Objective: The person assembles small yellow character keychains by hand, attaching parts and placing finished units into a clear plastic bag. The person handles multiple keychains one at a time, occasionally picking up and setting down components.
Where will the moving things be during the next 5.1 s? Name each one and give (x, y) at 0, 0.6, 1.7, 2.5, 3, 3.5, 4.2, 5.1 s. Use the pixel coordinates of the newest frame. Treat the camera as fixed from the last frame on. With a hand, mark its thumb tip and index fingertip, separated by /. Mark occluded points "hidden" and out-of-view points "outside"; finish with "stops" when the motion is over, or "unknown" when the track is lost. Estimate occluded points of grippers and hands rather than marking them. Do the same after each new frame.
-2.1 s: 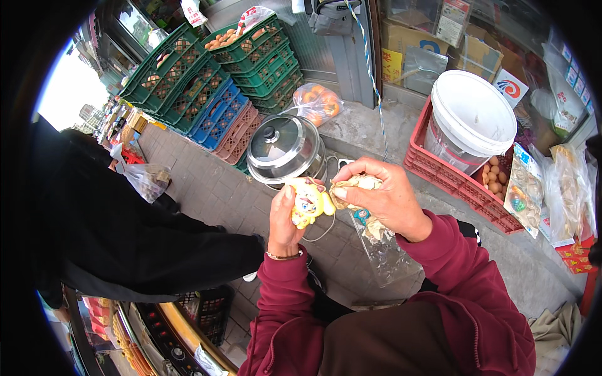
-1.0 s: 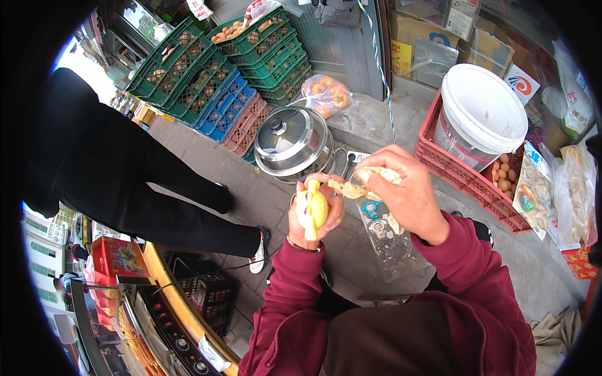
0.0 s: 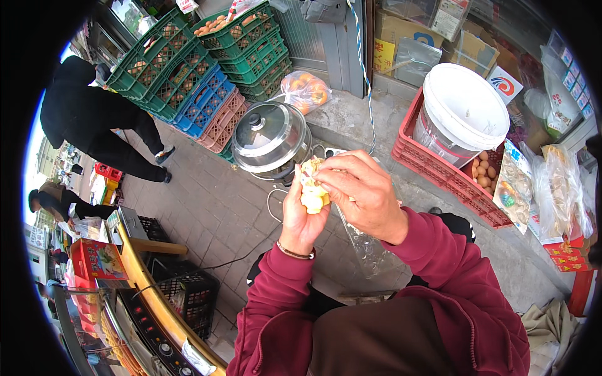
yellow character figurine: (312, 186) (312, 179) (295, 177) (328, 162) (330, 150) (329, 159) (331, 165) (337, 167)
crumpled stained wipe: (339, 186) hidden (340, 189) (365, 207) (364, 187) (352, 182) (376, 171) (368, 174)
left hand: (292, 167)/(314, 158) (286, 168)/(312, 160) (264, 171)/(285, 151) (309, 158)/(314, 146) (320, 150)/(323, 138) (305, 157)/(317, 146) (307, 150)/(334, 144) (311, 156)/(332, 146)
right hand: (326, 186)/(320, 171) (322, 209)/(315, 198) (332, 191)/(329, 183) (337, 177)/(330, 165) (347, 160)/(339, 153) (342, 179)/(340, 171) (360, 175)/(360, 164) (354, 176)/(356, 170)

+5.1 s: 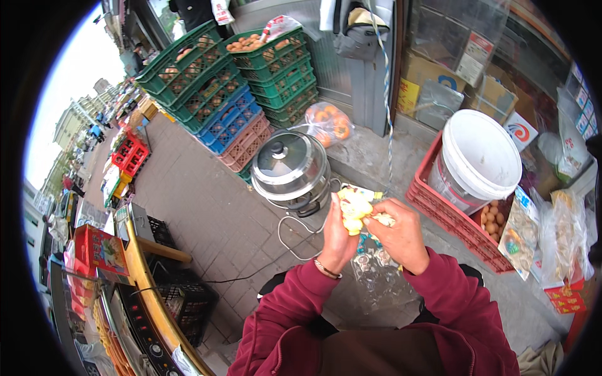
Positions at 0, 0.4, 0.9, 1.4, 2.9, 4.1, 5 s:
yellow character figurine: (354, 209) (351, 204) (338, 202) (341, 208) (347, 204) (358, 207) (352, 202)
crumpled stained wipe: (382, 220) (377, 227) (379, 220) (369, 227) (371, 222) (379, 246) (389, 211)
left hand: (330, 196)/(351, 188) (325, 191)/(344, 182) (317, 188)/(338, 185) (321, 196)/(343, 189) (319, 199)/(337, 186) (338, 200)/(352, 192) (331, 190)/(353, 178)
right hand: (369, 220)/(372, 215) (362, 231)/(363, 230) (367, 219)/(367, 212) (359, 221)/(359, 215) (358, 220)/(360, 211) (369, 212)/(365, 209) (376, 208)/(375, 199)

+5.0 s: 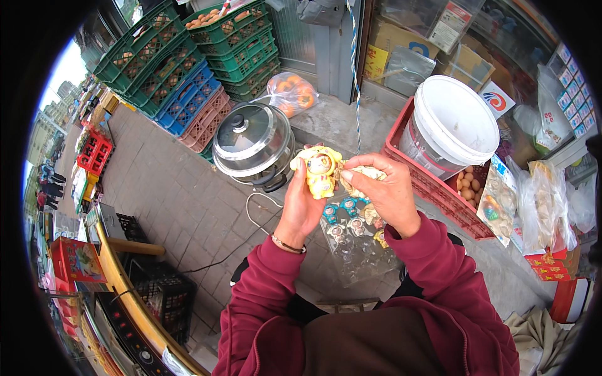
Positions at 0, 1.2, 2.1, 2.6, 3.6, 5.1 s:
yellow character figurine: (320, 170) (320, 179) (305, 168) (325, 178) (332, 168) (311, 177)
crumpled stained wipe: (362, 178) (365, 193) (332, 200) (349, 196) hidden (343, 187)
left hand: (296, 159)/(319, 145) (281, 174)/(312, 150) (281, 160)/(306, 144) (299, 166)/(327, 153) (318, 169)/(334, 157) (276, 159)/(323, 155)
right hand: (348, 176)/(345, 166) (347, 194)/(345, 185) (340, 208)/(338, 201) (343, 184)/(345, 174) (336, 190)/(333, 183) (359, 192)/(352, 186)

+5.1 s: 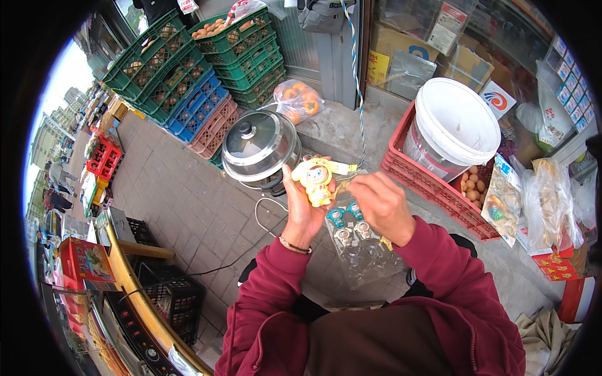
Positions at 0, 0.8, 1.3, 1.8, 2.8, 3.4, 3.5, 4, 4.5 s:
yellow character figurine: (315, 180) (325, 188) (322, 187) (318, 187) (313, 184) (312, 183) (312, 183) (319, 185) (322, 184)
crumpled stained wipe: (344, 188) (353, 189) (362, 182) (356, 181) (321, 206) (366, 184) (372, 183) (343, 206) (355, 202)
left hand: (282, 163)/(326, 159) (291, 170)/(335, 167) (282, 168)/(329, 169) (284, 169)/(327, 165) (279, 175)/(320, 166) (274, 169)/(315, 159) (273, 170)/(315, 159) (282, 177)/(318, 158) (293, 183)/(319, 162)
right hand: (359, 193)/(353, 186) (342, 188)/(341, 179) (356, 179)/(356, 169) (344, 186)/(338, 177) (325, 208)/(320, 194) (364, 187)/(363, 179) (359, 187)/(359, 179) (331, 205)/(334, 193) (335, 200)/(340, 194)

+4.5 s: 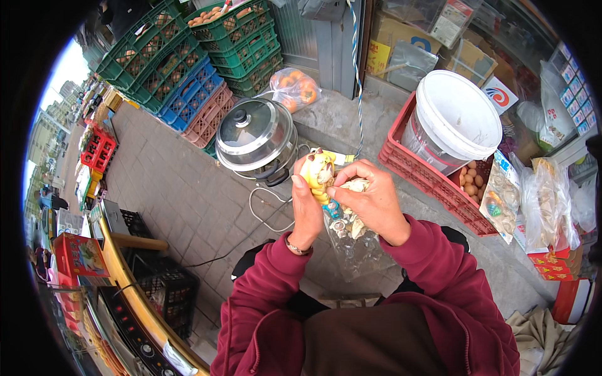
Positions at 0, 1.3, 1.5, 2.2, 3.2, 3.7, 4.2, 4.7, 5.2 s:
yellow character figurine: (319, 175) (318, 172) (311, 171) (313, 174) (303, 172) (316, 174) (318, 171) (323, 176) (317, 174)
crumpled stained wipe: (354, 194) (344, 194) (350, 194) (347, 196) (348, 205) (344, 197) (342, 200) (351, 193) (343, 191)
left hand: (288, 173)/(316, 151) (296, 171)/(314, 153) (277, 163)/(307, 147) (275, 164)/(310, 150) (265, 154)/(312, 146) (279, 160)/(322, 152) (282, 166)/(316, 151) (290, 164)/(332, 154) (280, 171)/(315, 154)
right hand: (333, 192)/(338, 185) (330, 190)/(330, 185) (336, 184)/(333, 183) (330, 189)/(330, 185) (337, 204)/(335, 198) (332, 193)/(330, 183) (334, 193)/(332, 185) (332, 189)/(335, 177) (338, 194)/(334, 180)

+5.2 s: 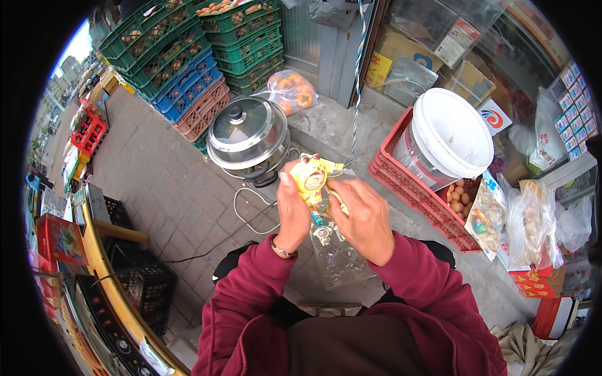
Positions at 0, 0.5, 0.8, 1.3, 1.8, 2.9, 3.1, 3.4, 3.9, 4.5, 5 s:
yellow character figurine: (312, 179) (318, 182) (320, 183) (318, 181) (310, 182) (303, 181) (304, 180) (310, 183) (315, 184) (321, 188) (322, 189)
crumpled stained wipe: (338, 198) (336, 198) (335, 196) (334, 194) (333, 191) (358, 196) (356, 195) (358, 190) (362, 182) (366, 173) (379, 176)
left hand: (276, 172)/(312, 159) (286, 173)/(319, 164) (290, 175)/(318, 165) (291, 179)/(314, 165) (272, 170)/(303, 155) (261, 164)/(295, 153) (261, 163)/(299, 152) (272, 166)/(308, 156) (284, 168)/(320, 161) (291, 165)/(329, 165) (288, 167)/(327, 166)
right hand: (332, 201)/(330, 186) (330, 207)/(322, 191) (337, 216)/(326, 197) (343, 204)/(336, 191) (339, 196)/(333, 187) (358, 185)/(353, 176) (352, 188)/(347, 178) (339, 202)/(335, 188) (332, 213)/(325, 196) (362, 164)/(362, 157) (371, 162)/(372, 155)

